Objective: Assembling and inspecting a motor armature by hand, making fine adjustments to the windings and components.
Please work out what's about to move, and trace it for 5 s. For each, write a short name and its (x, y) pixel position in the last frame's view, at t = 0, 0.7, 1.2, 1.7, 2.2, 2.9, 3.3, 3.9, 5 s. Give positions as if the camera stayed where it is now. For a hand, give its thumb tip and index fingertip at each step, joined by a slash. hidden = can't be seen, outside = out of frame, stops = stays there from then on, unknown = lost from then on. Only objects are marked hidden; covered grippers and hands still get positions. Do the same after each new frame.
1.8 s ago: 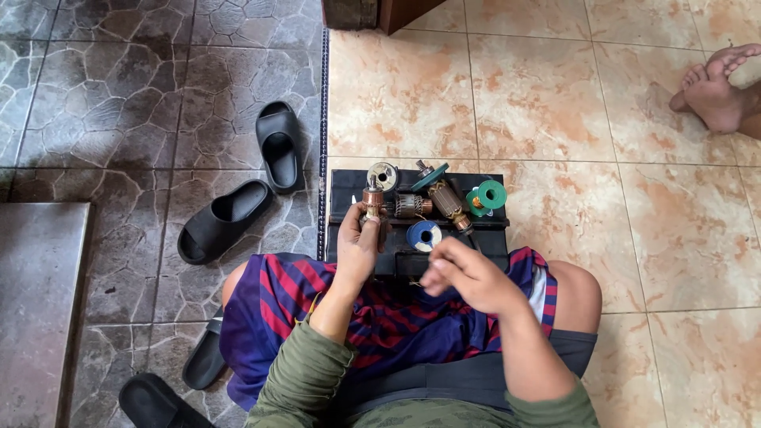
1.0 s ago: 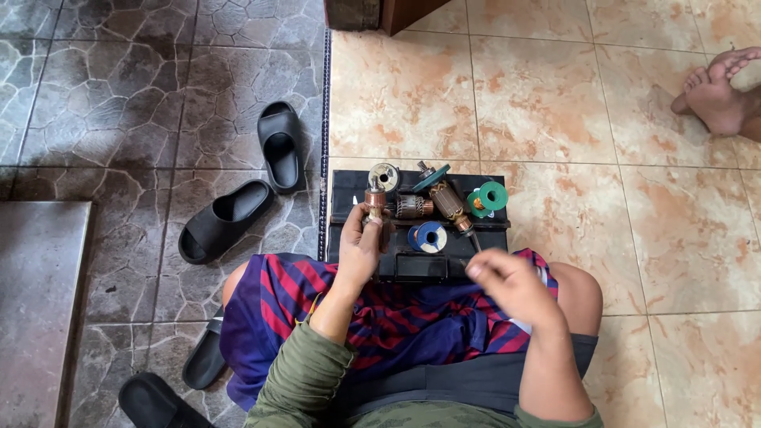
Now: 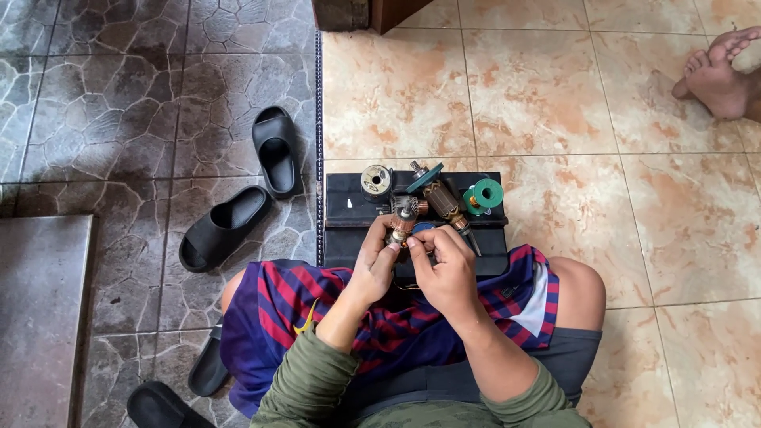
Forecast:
copper-wound motor armature: (400, 233) (400, 234) (386, 237) (385, 236) (384, 235) (402, 238) (407, 238) (391, 236) (396, 235)
left hand: (396, 246)/(409, 226) (400, 248)/(411, 230) (387, 236)/(396, 225) (380, 225)/(390, 216) (376, 223)/(386, 215) (400, 230)/(411, 223) (408, 248)/(420, 232) (394, 236)/(405, 226) (395, 229)/(404, 221)
right hand: (409, 239)/(411, 242) (405, 239)/(409, 240) (400, 245)/(397, 246) (398, 255)/(394, 255) (397, 256)/(392, 260) (409, 249)/(406, 248) (416, 237)/(417, 238) (408, 246)/(403, 247) (403, 251)/(400, 251)

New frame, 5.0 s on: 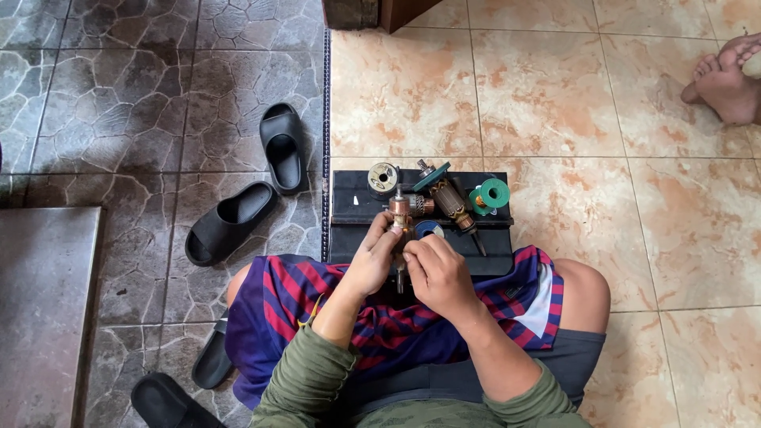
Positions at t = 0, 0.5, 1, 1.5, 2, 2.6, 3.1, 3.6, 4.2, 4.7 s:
left hand: (399, 228)/(408, 220) (405, 236)/(418, 224) (398, 236)/(408, 225) (388, 226)/(400, 216) (385, 221)/(395, 212) (404, 231)/(415, 220) (402, 235)/(411, 225) (393, 231)/(402, 219) (403, 238)/(396, 217) (405, 238)/(398, 218)
right hand: (406, 250)/(403, 250) (418, 239)/(415, 240) (412, 243)/(409, 246) (404, 253)/(399, 257) (404, 253)/(400, 261) (413, 244)/(410, 244) (416, 239)/(414, 240) (407, 245)/(404, 244) (426, 255)/(410, 238) (424, 253)/(415, 250)

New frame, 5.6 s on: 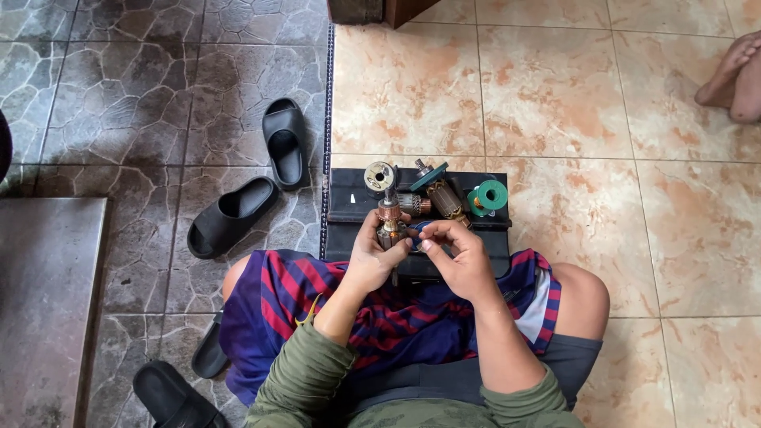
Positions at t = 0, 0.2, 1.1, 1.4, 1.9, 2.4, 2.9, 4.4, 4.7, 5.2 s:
copper-wound motor armature: (390, 231) (394, 230) (393, 235) (401, 240) (402, 240) (400, 241) (403, 244) (392, 238) (394, 234) (399, 237)
left hand: (409, 241)/(401, 214) (411, 238)/(403, 214) (411, 246)/(407, 229) (418, 253)/(416, 234) (425, 250)/(417, 238) (419, 250)/(415, 240) (422, 248)/(415, 238) (415, 247)/(409, 235) (417, 245)/(410, 233) (407, 235)/(410, 226)
right hand: (422, 241)/(420, 232) (422, 243)/(423, 229) (426, 241)/(422, 235) (427, 242)/(424, 238) (430, 240)/(425, 241) (430, 239)/(424, 241) (430, 244)/(423, 245) (440, 246)/(432, 229) (425, 247)/(420, 234) (416, 246)/(416, 244)

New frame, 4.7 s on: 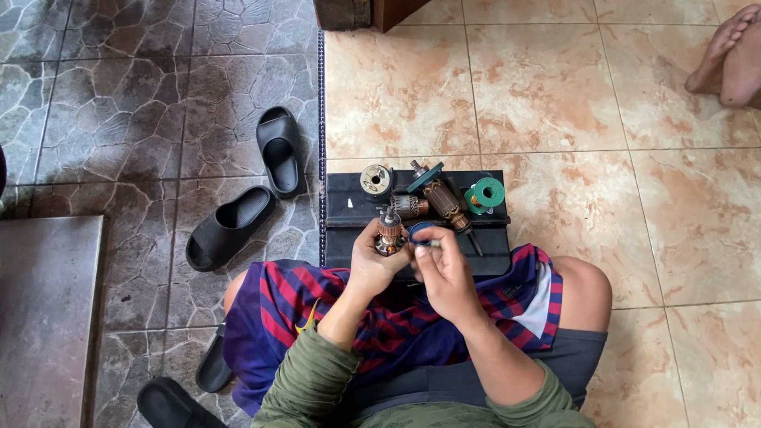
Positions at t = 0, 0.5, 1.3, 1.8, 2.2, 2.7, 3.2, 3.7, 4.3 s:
copper-wound motor armature: (389, 238) (394, 240) (396, 239) (394, 239) (394, 236) (398, 233) (403, 238) (407, 240) (388, 235)
left hand: (412, 247)/(405, 236) (402, 238)/(405, 228) (398, 242)/(409, 232) (389, 225)/(403, 218) (384, 231)/(394, 214) (396, 234)/(399, 214) (410, 242)/(414, 223) (417, 256)/(415, 235) (395, 231)/(402, 218)
right hand: (421, 250)/(415, 236) (412, 249)/(411, 247) (413, 248)/(413, 252) (409, 250)/(407, 251) (405, 254)/(403, 255) (412, 251)/(405, 253) (414, 244)/(416, 246) (415, 239)/(419, 241) (402, 250)/(403, 253)

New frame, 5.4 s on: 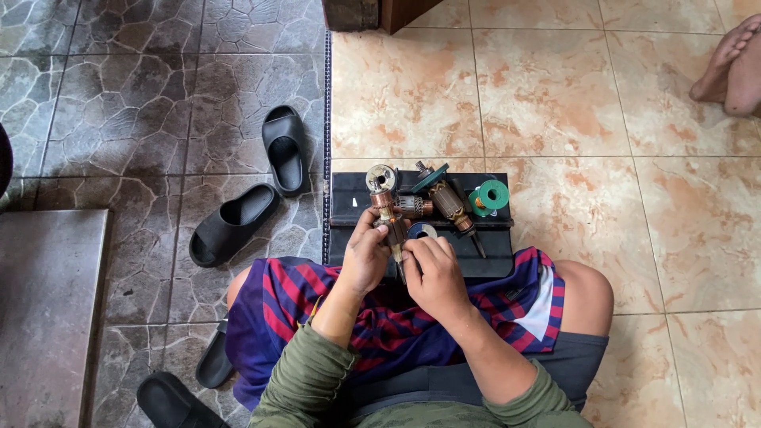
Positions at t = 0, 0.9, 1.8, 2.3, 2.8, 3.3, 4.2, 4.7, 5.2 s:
copper-wound motor armature: (391, 229) (384, 231) (367, 230) (391, 249) (382, 238) (374, 238) (372, 238) (383, 240) (385, 239)
left hand: (394, 230)/(392, 207) (403, 241)/(391, 210) (383, 240)/(374, 211) (397, 269)/(407, 239) (393, 256)/(397, 219) (385, 250)/(388, 215) (384, 253)/(386, 220) (394, 259)/(398, 230) (394, 255)/(395, 226)
right hand: (404, 256)/(404, 256) (405, 235)/(404, 227) (432, 209)/(419, 207) (425, 210)/(423, 208) (445, 234)/(437, 236) (403, 259)/(403, 262) (416, 258)/(406, 264) (450, 192)/(444, 188) (413, 251)/(405, 224)

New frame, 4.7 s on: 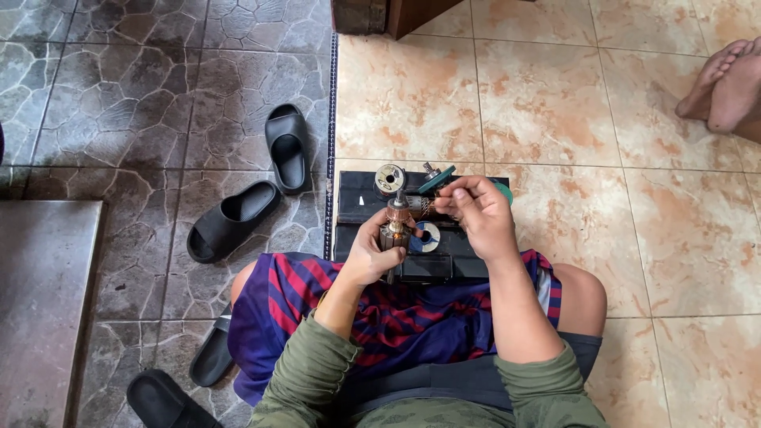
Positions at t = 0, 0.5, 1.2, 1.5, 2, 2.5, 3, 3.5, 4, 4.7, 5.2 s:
left hand: (406, 252)/(410, 223) (404, 249)/(406, 220) (403, 243)/(401, 214) (398, 241)/(397, 213) (397, 239)/(395, 213) (405, 251)/(408, 222) (415, 256)/(425, 228) (413, 255)/(420, 226) (412, 252)/(418, 221) (414, 250)/(418, 222) (416, 258)/(423, 226)
right hand: (460, 189)/(454, 185) (420, 246)/(414, 219) (446, 253)/(440, 248) (425, 214)/(420, 211) (449, 235)/(443, 228) (438, 218)/(431, 214) (482, 188)/(479, 186) (473, 201)/(470, 194) (436, 241)/(440, 238) (432, 239)/(446, 237) (457, 220)/(463, 245)

